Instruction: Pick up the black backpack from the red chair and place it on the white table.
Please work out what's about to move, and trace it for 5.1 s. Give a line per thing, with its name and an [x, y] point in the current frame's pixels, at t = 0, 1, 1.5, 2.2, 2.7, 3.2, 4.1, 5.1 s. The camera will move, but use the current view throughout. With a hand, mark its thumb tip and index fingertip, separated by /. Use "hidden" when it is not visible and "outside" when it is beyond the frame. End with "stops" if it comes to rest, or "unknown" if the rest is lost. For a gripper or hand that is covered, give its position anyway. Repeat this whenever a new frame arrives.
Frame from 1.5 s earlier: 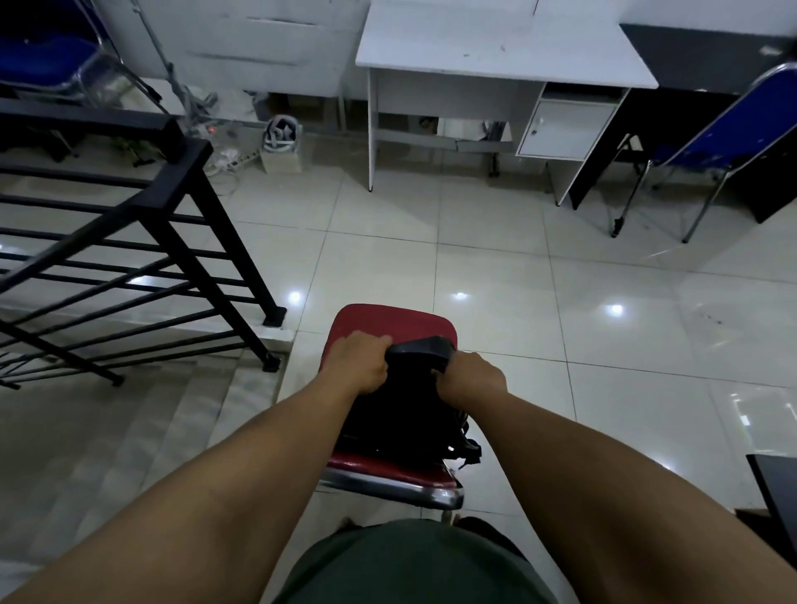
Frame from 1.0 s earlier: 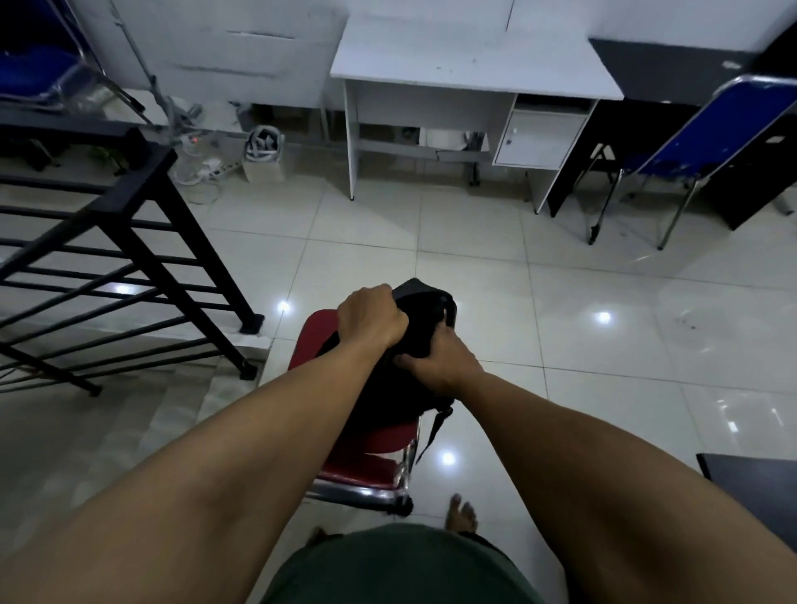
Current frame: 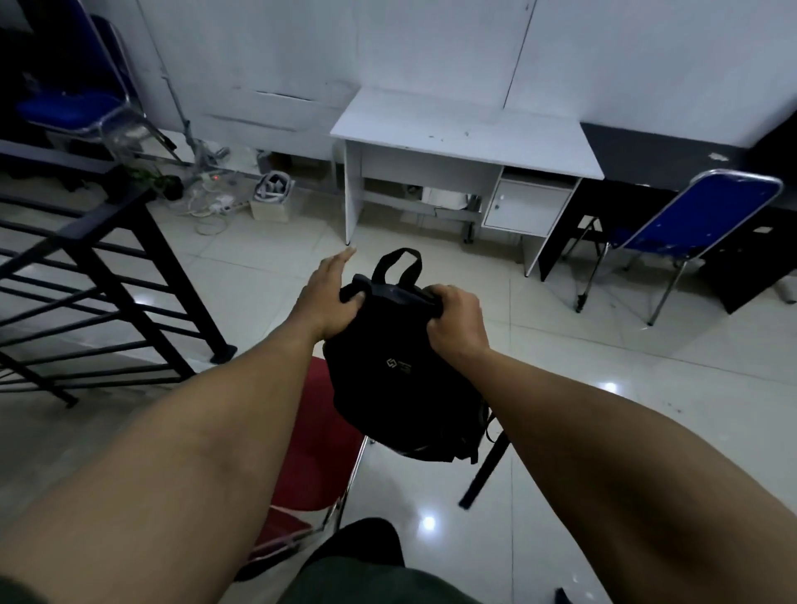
black backpack with white logo: [405, 371] [460, 272] [481, 235] [530, 171] [557, 135] [590, 96] [589, 87] [572, 85]
left hand: [362, 294]/[352, 251] [453, 197]/[451, 198] [474, 152]/[475, 153] [528, 95]/[525, 98] [560, 57]/[557, 60] [596, 16]/[593, 20] [597, 16]/[595, 18] [579, 18]/[576, 22]
right hand: [446, 319]/[422, 302] [513, 232]/[499, 220] [523, 179]/[518, 157] [579, 120]/[570, 98] [606, 81]/[599, 65] [641, 39]/[634, 23] [633, 34]/[629, 24] [605, 33]/[603, 26]

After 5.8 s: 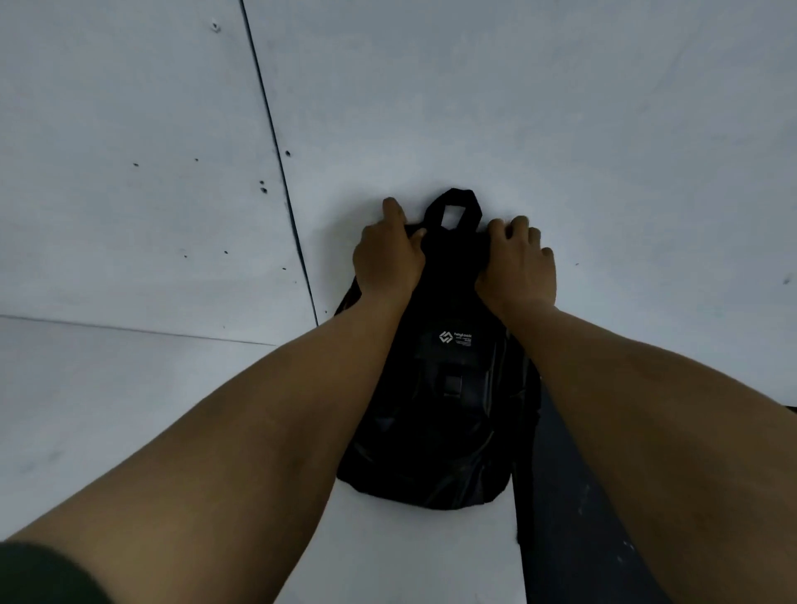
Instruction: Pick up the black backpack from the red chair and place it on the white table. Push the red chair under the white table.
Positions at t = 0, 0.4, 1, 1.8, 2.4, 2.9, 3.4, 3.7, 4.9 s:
black backpack with white logo: [446, 369] [439, 363] [455, 327] stops
left hand: [417, 228]/[398, 220] [416, 232]/[395, 228] [413, 406]/[424, 397] outside outside outside outside outside unknown
right hand: [492, 276]/[497, 240] [490, 273]/[500, 231] [416, 420]/[420, 396] outside outside outside outside outside unknown

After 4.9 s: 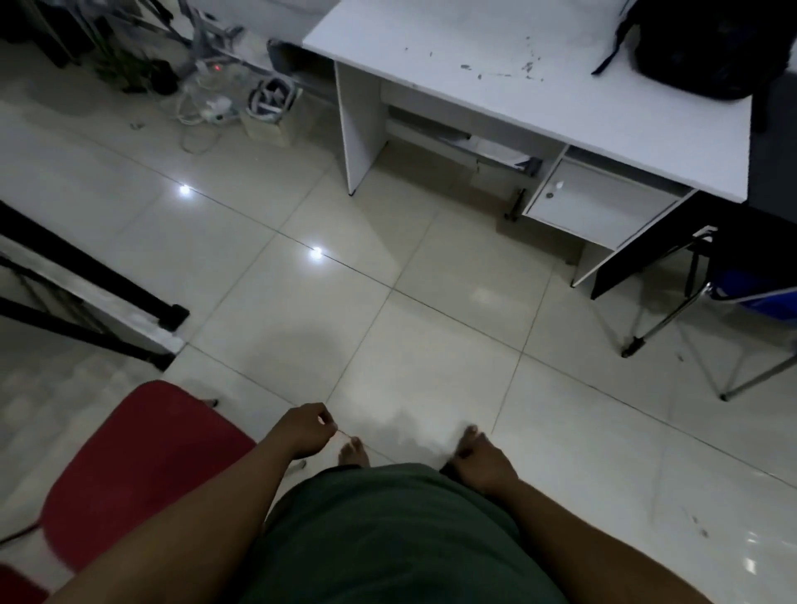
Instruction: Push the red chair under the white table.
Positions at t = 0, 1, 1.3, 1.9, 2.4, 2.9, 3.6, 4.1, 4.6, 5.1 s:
red chair with chrome frame: [131, 479] [131, 479] [131, 479] [131, 479] [131, 479] [131, 479] [181, 484] [173, 484] [181, 481] [190, 467]
left hand: [335, 421]/[330, 422] outside outside outside outside outside outside outside outside outside
right hand: [451, 458]/[456, 452] outside outside outside outside outside outside outside outside outside

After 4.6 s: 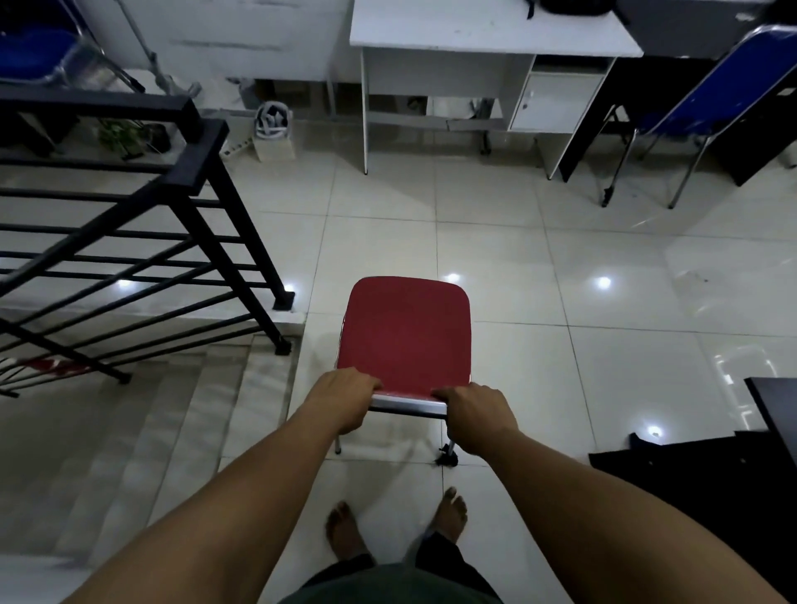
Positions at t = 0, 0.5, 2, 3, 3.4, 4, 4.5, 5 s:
red chair with chrome frame: [406, 349] [405, 336] [425, 278] [432, 265] [431, 244] [432, 211] [438, 189] [446, 163]
left hand: [357, 400]/[379, 389] [360, 381]/[383, 370] [399, 289]/[413, 280] [418, 268]/[434, 258] [408, 234]/[426, 226] [402, 184]/[419, 180] [422, 157]/[434, 154] [439, 127]/[449, 122]
right hand: [458, 415]/[432, 392] [455, 392]/[434, 374] [467, 295]/[463, 285] [489, 273]/[478, 263] [477, 246]/[468, 236] [467, 199]/[460, 194] [477, 169]/[469, 160] [492, 131]/[480, 125]

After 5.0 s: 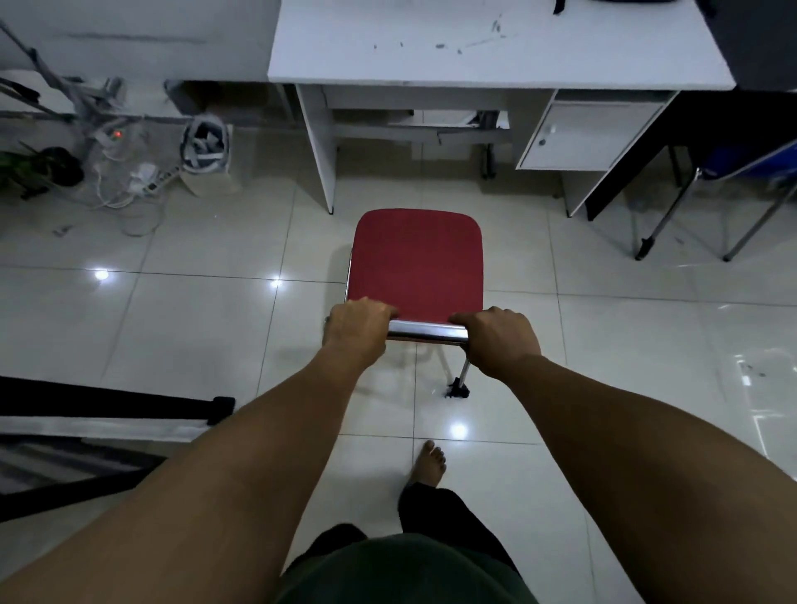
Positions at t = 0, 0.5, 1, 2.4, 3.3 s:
red chair with chrome frame: [416, 276] [429, 209] [422, 141] [454, 61] [446, 62]
left hand: [375, 336]/[395, 318] [397, 263]/[414, 247] [396, 184]/[412, 174] [420, 69]/[432, 62] [411, 70]/[426, 64]
right hand: [470, 339]/[451, 319] [484, 262]/[466, 246] [479, 188]/[462, 181] [491, 68]/[472, 62] [482, 68]/[465, 65]

